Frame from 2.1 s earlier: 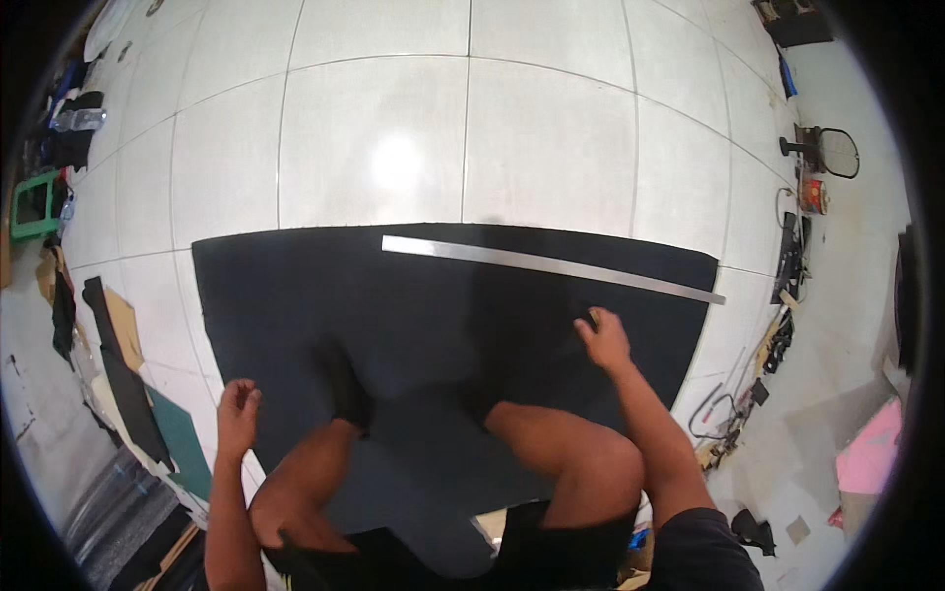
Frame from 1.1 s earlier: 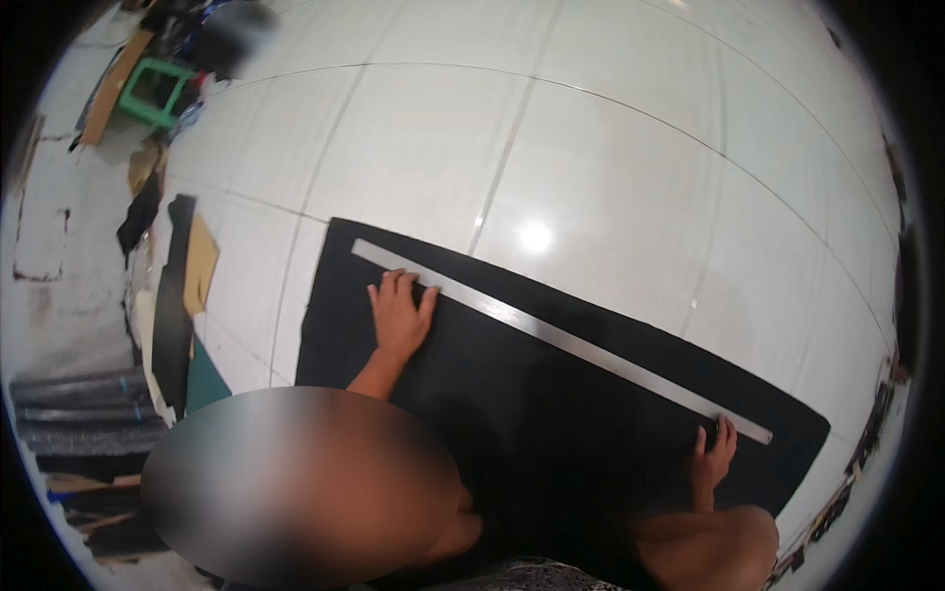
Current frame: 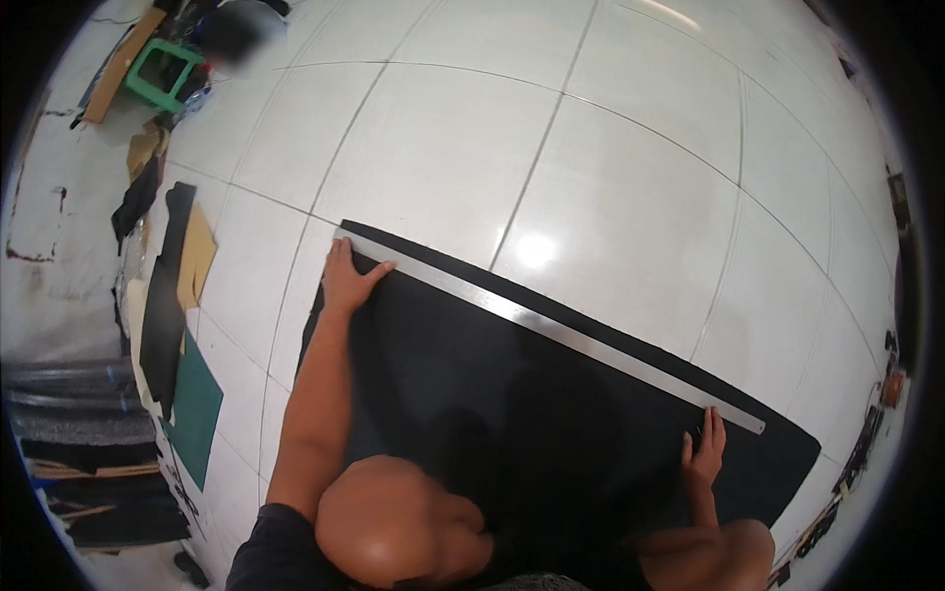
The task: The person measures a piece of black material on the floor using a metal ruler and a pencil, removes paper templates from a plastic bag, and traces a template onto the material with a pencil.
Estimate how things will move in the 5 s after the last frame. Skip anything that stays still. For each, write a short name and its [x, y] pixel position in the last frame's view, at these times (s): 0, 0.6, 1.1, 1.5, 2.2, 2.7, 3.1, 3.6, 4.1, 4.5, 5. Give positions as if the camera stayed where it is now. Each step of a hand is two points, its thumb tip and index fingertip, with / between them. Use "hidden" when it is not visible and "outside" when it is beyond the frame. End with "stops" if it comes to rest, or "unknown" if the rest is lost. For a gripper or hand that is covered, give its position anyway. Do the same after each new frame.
long metal ruler: [558, 331] [593, 356] [610, 358] [615, 361] [621, 362] [615, 362] [597, 364] [618, 366] [578, 338] [554, 338] [562, 344]
left hand: [390, 265]/[342, 237] [355, 268]/[311, 241] [355, 269]/[315, 243] [351, 271]/[313, 245] stops
right hand: [690, 437]/[710, 411] [703, 433]/[730, 417] [732, 415]/[746, 395] [732, 418]/[744, 402] [734, 423]/[741, 414] [731, 428]/[738, 419] [729, 429]/[738, 420] [729, 433]/[739, 428] [738, 434]/[746, 428] [737, 433]/[749, 426] [731, 427]/[744, 420]

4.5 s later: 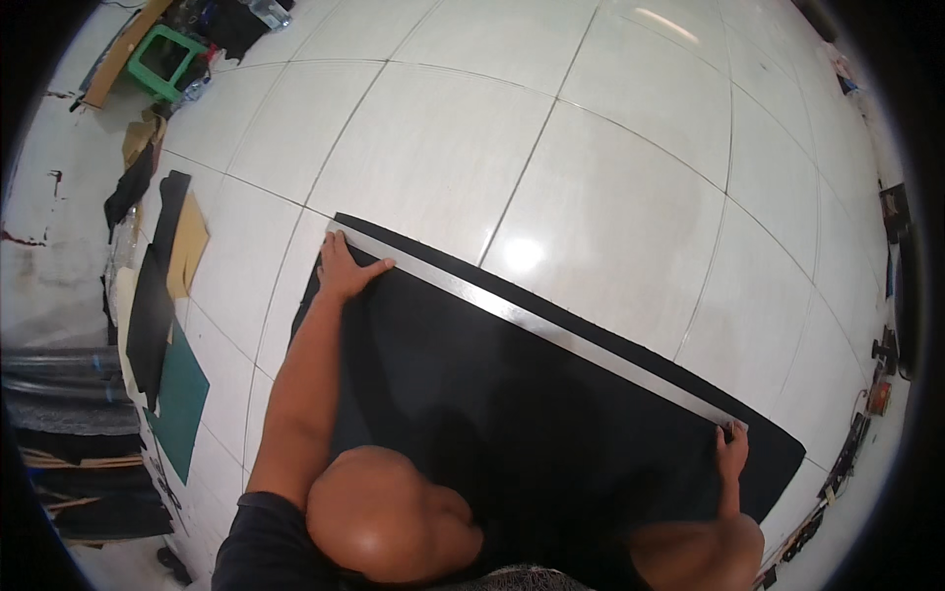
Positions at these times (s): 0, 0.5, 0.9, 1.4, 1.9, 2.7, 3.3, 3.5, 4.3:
long metal ruler: [540, 327] [539, 330] [539, 331] [543, 332] [546, 336] [555, 343] [556, 340] [556, 341] [524, 342]
yellow pencil: hidden hidden hidden hidden hidden [750, 431] [745, 420] [748, 423] [680, 391]
left hand: [386, 264]/[331, 231] [368, 261]/[318, 229] [370, 262]/[318, 230] [366, 261]/[317, 232] [355, 260]/[313, 230] stops
right hand: [717, 427]/[730, 420] [712, 420]/[724, 414] [712, 421]/[724, 415] [711, 421]/[722, 414] [713, 420]/[722, 416] [745, 419]/[741, 420] [739, 412]/[737, 413] [739, 412]/[738, 414] [675, 386]/[674, 380]

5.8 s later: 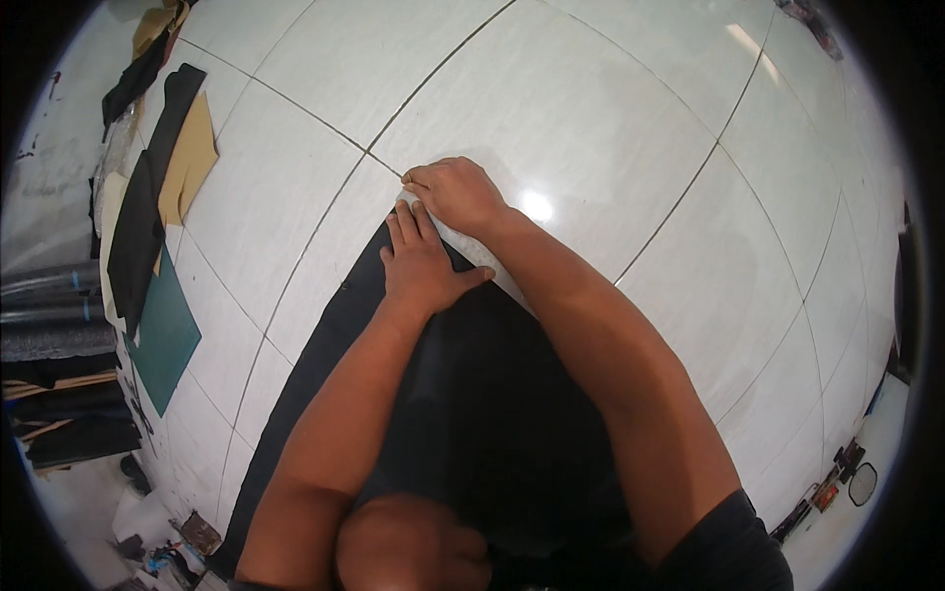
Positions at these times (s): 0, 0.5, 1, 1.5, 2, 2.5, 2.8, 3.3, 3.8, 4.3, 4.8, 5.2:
long metal ruler: hidden [575, 342] [574, 364] [622, 393] [684, 460] [704, 477] [707, 478] [709, 475] [706, 473] [706, 473] [697, 466] [704, 475]
yellow pencil: [409, 179] [621, 369] [707, 484] [690, 476] [704, 494] [723, 501] [727, 502] hidden hidden hidden hidden hidden
right hand: [413, 189]/[416, 188] [615, 363]/[605, 358] [702, 477]/[705, 470] [676, 480]/[691, 468] [707, 489]/[715, 488] [725, 498]/[731, 499] [728, 499]/[734, 501] [727, 499]/[730, 500] [726, 501]/[729, 502] [727, 501]/[729, 503] [726, 502]/[729, 503] [728, 511]/[732, 508]

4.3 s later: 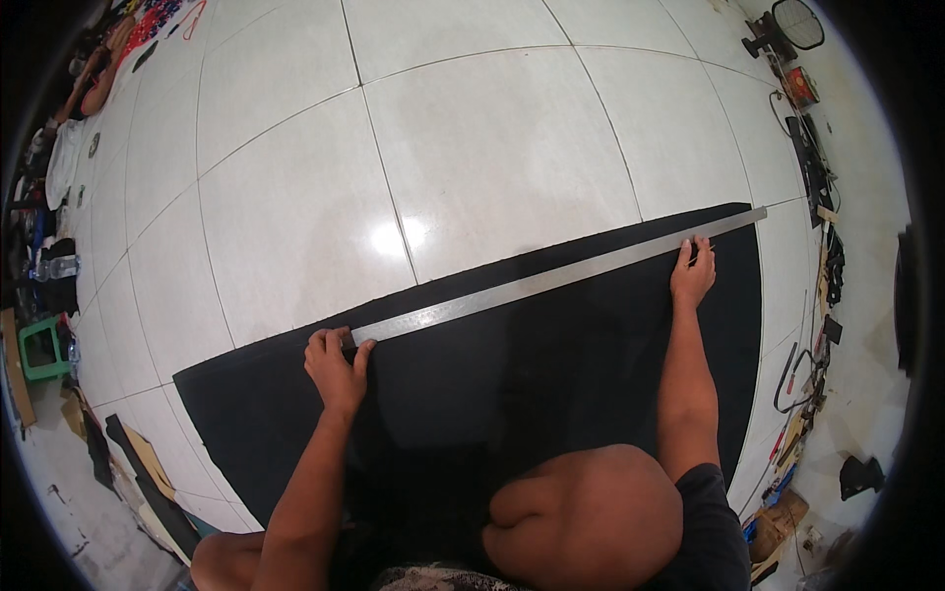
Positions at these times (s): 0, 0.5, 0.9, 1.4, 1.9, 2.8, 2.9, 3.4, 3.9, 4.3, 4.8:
long metal ruler: [570, 273] [557, 280] [563, 281] [561, 282] [574, 281] [591, 278] [596, 277] [612, 259] [640, 146] [630, 142] [656, 178]
yellow pencil: hidden hidden hidden [635, 267] [683, 245] [762, 220] [766, 223] [679, 265] [708, 259] [730, 254] hidden
left hand: [369, 344]/[345, 331] [485, 369]/[480, 321] [502, 371]/[498, 309] [498, 371]/[500, 306] [489, 375]/[493, 308] [488, 381]/[483, 314] [490, 381]/[485, 314] [497, 352]/[485, 293] [447, 125]/[451, 85] [458, 124]/[488, 96] [492, 142]/[516, 123]
right hand: [686, 241]/[698, 237] [686, 244]/[697, 238] [683, 254]/[690, 243] [614, 264]/[615, 258] [666, 241]/[667, 244] [755, 214]/[752, 218] [758, 214]/[755, 218] [680, 255]/[682, 248] [653, 174]/[653, 167] [716, 260]/[716, 255] [446, 559]/[442, 560]

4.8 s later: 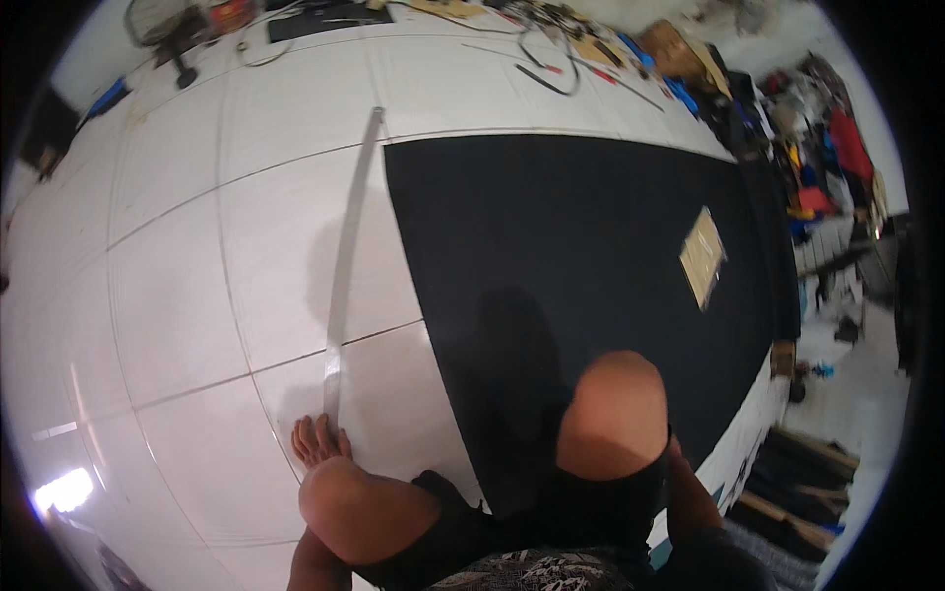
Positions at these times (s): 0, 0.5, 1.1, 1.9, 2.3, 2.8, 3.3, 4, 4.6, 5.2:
long metal ruler: [345, 263] [320, 260] [335, 239] stops
yellow pencil: hidden hidden [664, 380] [656, 306] [670, 330] [688, 362] [715, 371] [768, 389] [752, 464] [707, 366]
clear plastic bag with label: [703, 257] [703, 257] [703, 257] [713, 267] [687, 318] [687, 347] [744, 365] [732, 380] [484, 252] [426, 280]
stack of tan paper templates: [701, 257] [701, 257] [701, 257] [688, 266] [646, 327] [637, 345] stops
left hand: [343, 433]/[324, 416] [303, 396]/[279, 387] [567, 313]/[562, 287] [559, 328]/[557, 301] [553, 320]/[553, 295] [556, 303]/[554, 288] [509, 309]/[505, 301] [640, 362]/[652, 324] [496, 230]/[484, 225] [408, 250]/[376, 204]
right hand: [652, 429]/[653, 428] [642, 468]/[638, 476] [656, 386]/[661, 383] [656, 308]/[660, 308] [656, 342]/[661, 341] [684, 361]/[688, 369] [784, 376]/[784, 383] [760, 370]/[763, 375] [740, 522]/[751, 484] [681, 377]/[703, 370]

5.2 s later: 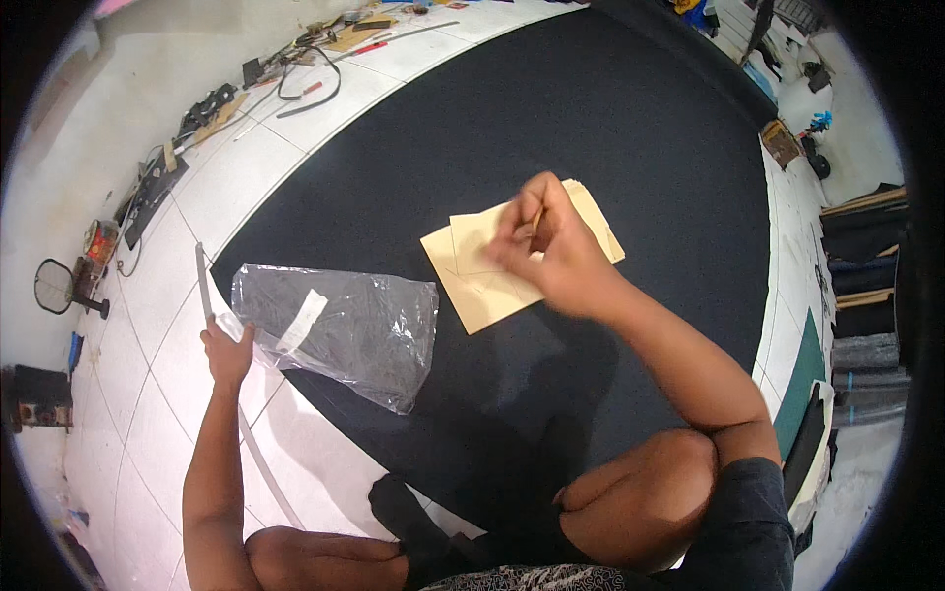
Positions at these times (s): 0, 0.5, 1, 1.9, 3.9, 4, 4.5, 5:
yellow pencil: [536, 222] [533, 257] [627, 252] [612, 297] hidden hidden [604, 241] [618, 245]
clear plastic bag with label: [334, 328] [335, 329] [334, 342] [345, 339] [328, 329] [322, 324] [354, 336] [351, 339]
stack of tan paper templates: [495, 263] [522, 249] [519, 246] [549, 223] [549, 223] [549, 223] [540, 240] [528, 241]
narrow tan paper template: [480, 241] [516, 235] [527, 257] [528, 264] [480, 324] [447, 334] [331, 332] [329, 333]
left hand: [250, 328]/[211, 314] [432, 385]/[400, 347] [379, 382]/[382, 374] [379, 351]/[381, 357] [402, 336]/[396, 334] [406, 337]/[401, 338] [395, 352]/[391, 352] [395, 359]/[393, 360]
right hand: [497, 269]/[530, 232] [530, 274]/[536, 248] [588, 259]/[617, 253] [601, 298]/[615, 297] [571, 327]/[586, 325] [534, 332]/[544, 329] [579, 254]/[592, 246] [586, 266]/[611, 248]

